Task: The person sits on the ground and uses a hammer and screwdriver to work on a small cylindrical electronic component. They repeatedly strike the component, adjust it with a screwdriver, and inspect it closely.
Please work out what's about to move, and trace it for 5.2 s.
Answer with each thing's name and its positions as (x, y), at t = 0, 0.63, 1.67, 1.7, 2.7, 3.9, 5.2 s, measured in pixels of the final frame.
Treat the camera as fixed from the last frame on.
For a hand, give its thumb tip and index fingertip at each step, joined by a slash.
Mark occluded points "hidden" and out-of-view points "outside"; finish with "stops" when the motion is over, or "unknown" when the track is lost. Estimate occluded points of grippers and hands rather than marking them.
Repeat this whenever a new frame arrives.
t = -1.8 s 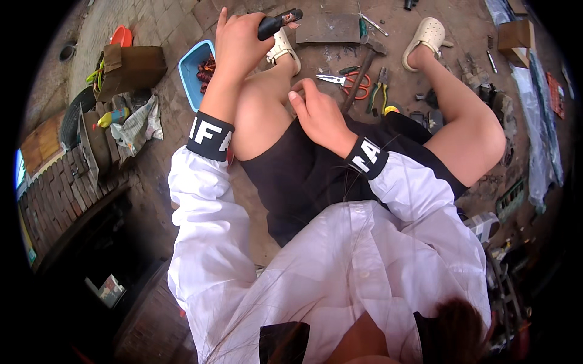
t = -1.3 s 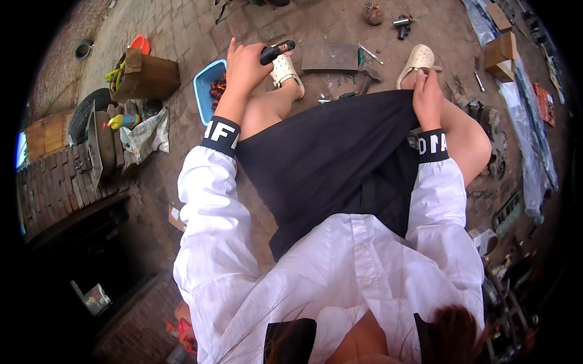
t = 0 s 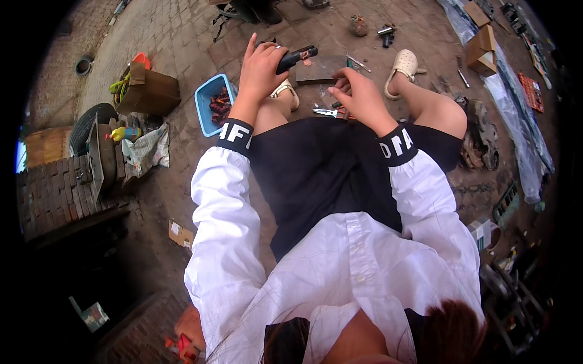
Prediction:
black cylindrical electronic component: (295, 57) (347, 39) (333, 63) (329, 63) (338, 64) stops
large green-handled screwdriver: (350, 64) hidden hidden hidden (351, 77) (361, 56) (325, 59)
left hand: (285, 67)/(287, 51) (315, 47)/(334, 31) (269, 68)/(265, 55) (270, 68)/(266, 55) (322, 58)/(324, 53) (329, 43)/(337, 41) (335, 58)/(331, 52)
right hand: (331, 92)/(337, 79) (353, 52)/(350, 34) (338, 76)/(338, 72) (335, 75)/(335, 71) (354, 77)/(361, 78) (366, 52)/(360, 46) (345, 108)/(356, 113)

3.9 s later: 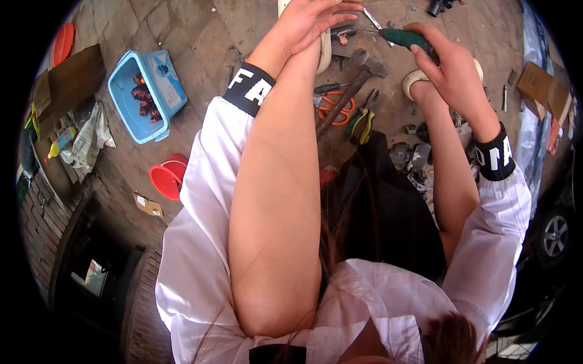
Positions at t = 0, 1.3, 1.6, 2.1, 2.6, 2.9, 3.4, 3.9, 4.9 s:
large green-handled screwdriver: (397, 36) (324, 16) (321, 16) (320, 23) (334, 30) (347, 46) (356, 51) (316, 9) (318, 36)
heavy steel hammer: (356, 84) (358, 82) (359, 74) (393, 77) (410, 81) (430, 106) (405, 122) (412, 115) (405, 110)
left hand: outside (345, 28)/(339, 15) (344, 28)/(334, 17) (343, 33)/(337, 18) (355, 34)/(350, 22) (357, 52)/(365, 38) (352, 59)/(372, 48) (337, 21)/(334, 14) (329, 43)/(339, 32)
right hand: (416, 50)/(408, 29) (337, 86)/(351, 93) (345, 75)/(344, 84) (374, 74)/(366, 87) (388, 74)/(382, 83) (390, 90)/(397, 87) (370, 118)/(379, 110) (385, 116)/(386, 119) (381, 116)/(385, 113)

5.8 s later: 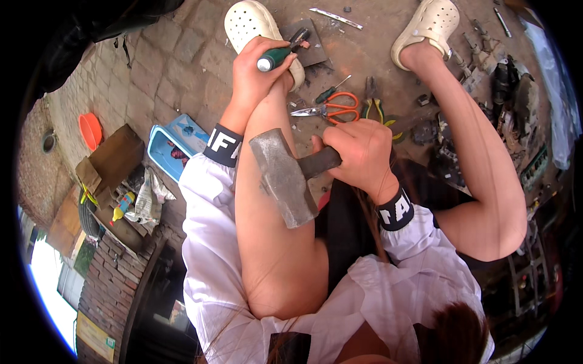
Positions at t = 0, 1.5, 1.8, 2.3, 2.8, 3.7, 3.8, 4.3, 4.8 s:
large green-handled screwdriver: (275, 58) (251, 42) (249, 25) (258, 22) (267, 15) (298, 7) (300, 6) (305, 12) (305, 22)
heavy steel hammer: (302, 170) (330, 109) (359, 35) (339, 15) (352, 17) outside outside hidden outside
left hand: (291, 56)/(286, 44) (269, 40)/(266, 29) (265, 22)/(267, 25) (275, 21)/(272, 21) (284, 19)/(280, 18) (309, 21)/(301, 13) (309, 22)/(300, 13) (313, 28)/(309, 15) (316, 33)/(308, 19)
right hand: (320, 140)/(335, 144) (333, 121)/(344, 110) (352, 54)/(361, 77) (355, 24)/(354, 50) (365, 26)/(364, 51) outside outside unknown

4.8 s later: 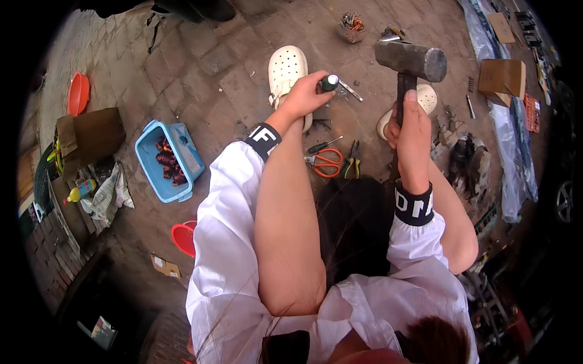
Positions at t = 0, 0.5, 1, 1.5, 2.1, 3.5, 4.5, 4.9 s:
large green-handled screwdriver: (328, 84) (317, 74) (329, 83) (334, 84) (322, 76) (324, 64) (330, 65) (346, 100)
heavy steel hammer: (407, 77) (399, 103) (457, 106) (430, 105) (404, 106) (370, 110) stops
left hand: (333, 95)/(331, 82) (328, 80)/(326, 81) (335, 91)/(331, 87) (340, 91)/(335, 86) (335, 83)/(330, 81) (350, 47)/(340, 52) (306, 90)/(299, 75) (307, 98)/(304, 96)
right hand: (408, 92)/(395, 117) (394, 117)/(384, 140) (457, 122)/(411, 128) (470, 104)/(425, 129) (403, 114)/(391, 137) (319, 91)/(326, 80) (341, 66)/(341, 57) (354, 105)/(355, 100)

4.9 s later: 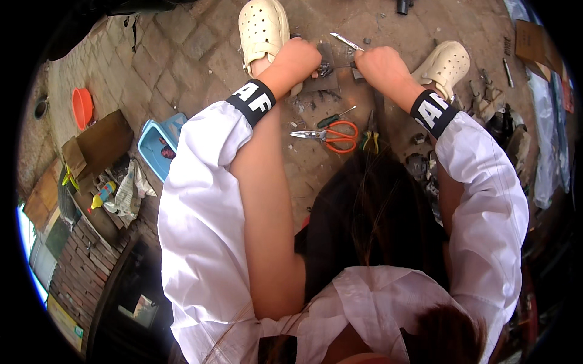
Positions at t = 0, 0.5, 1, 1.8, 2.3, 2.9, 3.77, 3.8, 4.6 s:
black cylindrical electronic component: (321, 67) (322, 68) (326, 64) (328, 63) (328, 55) (330, 66) stops
large green-handled screwdriver: (357, 62) (360, 60) (387, 51) (388, 29) stops
right hand: (367, 68)/(368, 62) (366, 62)/(371, 53) (392, 58)/(400, 49) (341, 66)/(347, 63) (338, 58)/(341, 51) (335, 57)/(339, 74) (340, 80)/(351, 66) (340, 81)/(348, 66) (332, 72)/(342, 73)

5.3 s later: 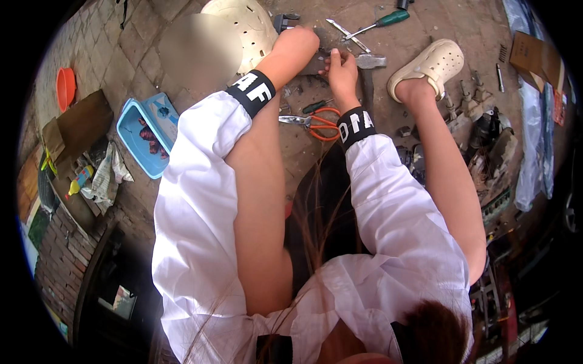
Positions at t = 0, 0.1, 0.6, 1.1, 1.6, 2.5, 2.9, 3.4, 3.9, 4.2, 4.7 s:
black cylindrical electronic component: (324, 55) (323, 50) (348, 36) (349, 46) (350, 62) (322, 60) (307, 94) (238, 327) (211, 318) (213, 316) (218, 324)
left hand: (305, 51)/(302, 45) (307, 50)/(303, 44) (331, 47)/(333, 31) (340, 63)/(337, 47) (353, 86)/(347, 87) (330, 82)/(331, 78) (317, 150)/(296, 121) (244, 312)/(223, 315) (236, 319)/(232, 309) (235, 317)/(227, 305) (231, 317)/(209, 322)
right hand: (333, 49)/(333, 52) (332, 46)/(333, 51) (370, 25)/(360, 44) (376, 21)/(375, 56) (385, 30)/(361, 53) (373, 46)/(359, 71) (378, 51)/(366, 49) (247, 334)/(264, 322) (231, 332)/(232, 329) (227, 329)/(222, 325) (228, 339)/(218, 324)

